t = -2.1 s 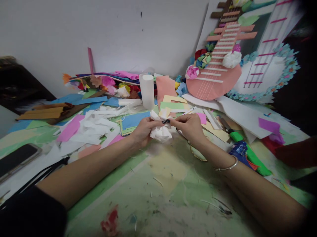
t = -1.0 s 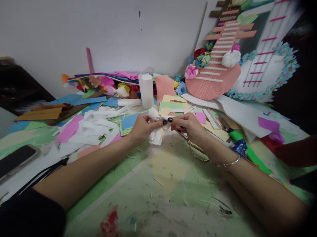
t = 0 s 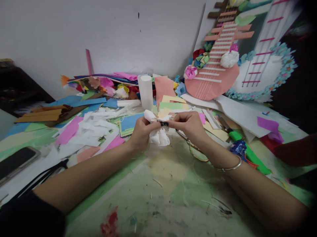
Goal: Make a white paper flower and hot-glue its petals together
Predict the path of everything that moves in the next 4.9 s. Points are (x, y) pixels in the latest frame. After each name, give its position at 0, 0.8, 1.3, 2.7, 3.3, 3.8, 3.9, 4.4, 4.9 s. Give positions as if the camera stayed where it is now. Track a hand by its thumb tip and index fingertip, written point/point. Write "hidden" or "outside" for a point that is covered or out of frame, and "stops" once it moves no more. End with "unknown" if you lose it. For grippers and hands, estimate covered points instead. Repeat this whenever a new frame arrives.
white paper flower: (159, 131) (160, 130) (161, 128) (159, 128) (160, 129) (161, 129) (161, 129) (160, 129) (150, 119)
thin wooden stick: hidden hidden hidden (181, 127) hidden hidden hidden hidden (203, 127)
left hand: (165, 124)/(162, 122) (166, 122)/(165, 118) (166, 120)/(161, 117) (162, 121)/(159, 119) (162, 121)/(159, 118) (162, 122)/(158, 119) (162, 122)/(159, 119) (162, 121)/(158, 118) (154, 112)/(150, 108)
right hand: (165, 122)/(175, 128) (167, 122)/(174, 131) (168, 119)/(176, 131) (170, 123)/(175, 132) (172, 122)/(179, 133) (172, 123)/(178, 132) (172, 122)/(178, 132) (172, 122)/(177, 131) (183, 118)/(184, 127)

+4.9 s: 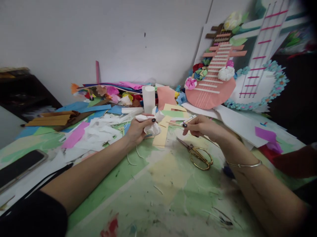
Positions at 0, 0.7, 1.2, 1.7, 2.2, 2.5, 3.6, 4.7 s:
white paper flower: (153, 126) (165, 142) (169, 141) (168, 142) (169, 141) (168, 140) (165, 145) (165, 143)
thin wooden stick: (202, 136) (182, 125) (183, 126) (184, 129) (183, 129) (181, 130) (181, 127) (186, 130)
left hand: (157, 120)/(153, 116) (168, 143)/(168, 136) (168, 142)/(168, 139) (170, 138)/(165, 132) (167, 133)/(164, 129) (167, 134)/(164, 129) (168, 130)/(167, 125) (167, 126)/(165, 127)
right hand: (183, 126)/(184, 134) (171, 133)/(173, 133) (173, 130)/(176, 131) (168, 131)/(169, 132) (167, 132)/(169, 129) (167, 137)/(169, 130) (176, 126)/(169, 127) (174, 128)/(169, 130)

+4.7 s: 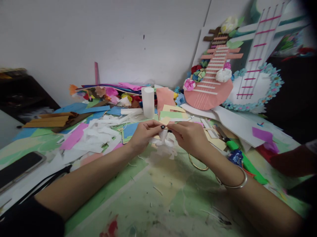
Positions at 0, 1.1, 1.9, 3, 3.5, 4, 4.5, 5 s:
thin wooden stick: (185, 130) (188, 130) (190, 131) (196, 132) (198, 131) (186, 131) stops
left hand: (166, 127)/(165, 128) (168, 130)/(166, 126) (168, 129)/(167, 126) (167, 129)/(168, 128) (167, 127)/(165, 131) (168, 130)/(168, 127) (169, 132)/(168, 129) (167, 131)/(167, 128)
right hand: (173, 129)/(169, 131) (171, 128)/(182, 136) (172, 127)/(182, 137) (171, 126)/(181, 135) (171, 126)/(178, 135) (173, 129)/(182, 139) (172, 130)/(175, 138) (172, 130)/(172, 137)

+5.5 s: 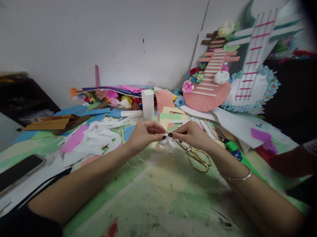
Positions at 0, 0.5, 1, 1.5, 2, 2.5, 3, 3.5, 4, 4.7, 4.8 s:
white paper flower: (166, 142) (163, 140) (162, 141) (162, 141) (162, 146) (163, 147) (162, 148) (162, 146) (163, 143) (162, 141) (162, 141)
thin wooden stick: (186, 135) (181, 140) (180, 138) (179, 137) (181, 139) (182, 141) (182, 141) (182, 141) stops
left hand: (167, 137)/(165, 132) (166, 140)/(164, 129) (164, 139)/(159, 133) (155, 132)/(158, 131) (163, 136)/(161, 141) (162, 138)/(164, 140) (162, 141)/(161, 143) (162, 140)/(161, 142) (159, 131)/(161, 135) (164, 141)/(163, 130) (165, 140)/(163, 129)
right hand: (171, 135)/(183, 143) (169, 134)/(174, 141) (168, 135)/(172, 140) (169, 134)/(171, 139) (168, 136)/(169, 139) (169, 136)/(170, 140) (169, 136)/(173, 142) (170, 135)/(174, 141) (171, 134)/(173, 139) stops

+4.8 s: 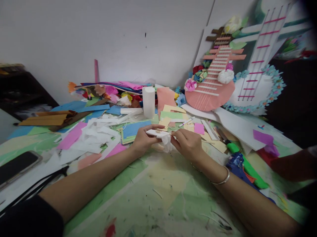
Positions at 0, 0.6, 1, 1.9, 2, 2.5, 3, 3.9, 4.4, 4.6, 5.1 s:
thin wooden stick: (182, 139) (182, 140) (182, 138) (186, 131) (187, 130) (186, 136) (184, 133) (186, 131) (183, 132) stops
left hand: (166, 140)/(164, 128) (165, 140)/(161, 132) (165, 139)/(160, 131) (166, 139)/(164, 131) (166, 138)/(164, 133) (165, 140)/(164, 136) (170, 142)/(167, 135) (169, 139)/(164, 130) (169, 139)/(166, 133) stops
right hand: (172, 135)/(174, 138) (172, 136)/(172, 136) (172, 135)/(172, 135) (174, 131)/(171, 128) (175, 130)/(172, 128) (171, 144)/(166, 142) (171, 136)/(172, 136) (172, 131)/(178, 131) (170, 133)/(172, 131) (169, 134)/(171, 128) (171, 133)/(173, 127)

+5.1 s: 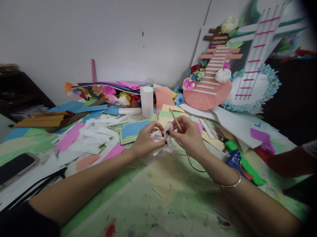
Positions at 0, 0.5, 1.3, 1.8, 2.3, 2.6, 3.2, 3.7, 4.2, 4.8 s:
white paper flower: (163, 139) (164, 138) (165, 146) (169, 153) (171, 168) (170, 173) (165, 175) (163, 178) (161, 178) (160, 178)
thin wooden stick: (181, 130) (181, 133) (179, 136) (186, 144) (188, 155) (188, 159) (191, 158) (189, 160) (189, 161) (194, 161)
left hand: (168, 141)/(164, 132) (167, 141)/(165, 136) (165, 143)/(163, 143) (171, 152)/(172, 143) (176, 163)/(173, 163) (174, 163)/(172, 165) (171, 158)/(166, 158) (168, 161)/(167, 156) (168, 162)/(170, 159) (169, 157)/(169, 161)
right hand: (170, 133)/(172, 127) (167, 136)/(171, 135) (169, 136)/(173, 139) (173, 146)/(175, 148) (177, 157)/(176, 154) (177, 158)/(172, 157) (181, 157)/(171, 150) (182, 160)/(167, 154) (183, 163)/(165, 155) (179, 160)/(169, 156)

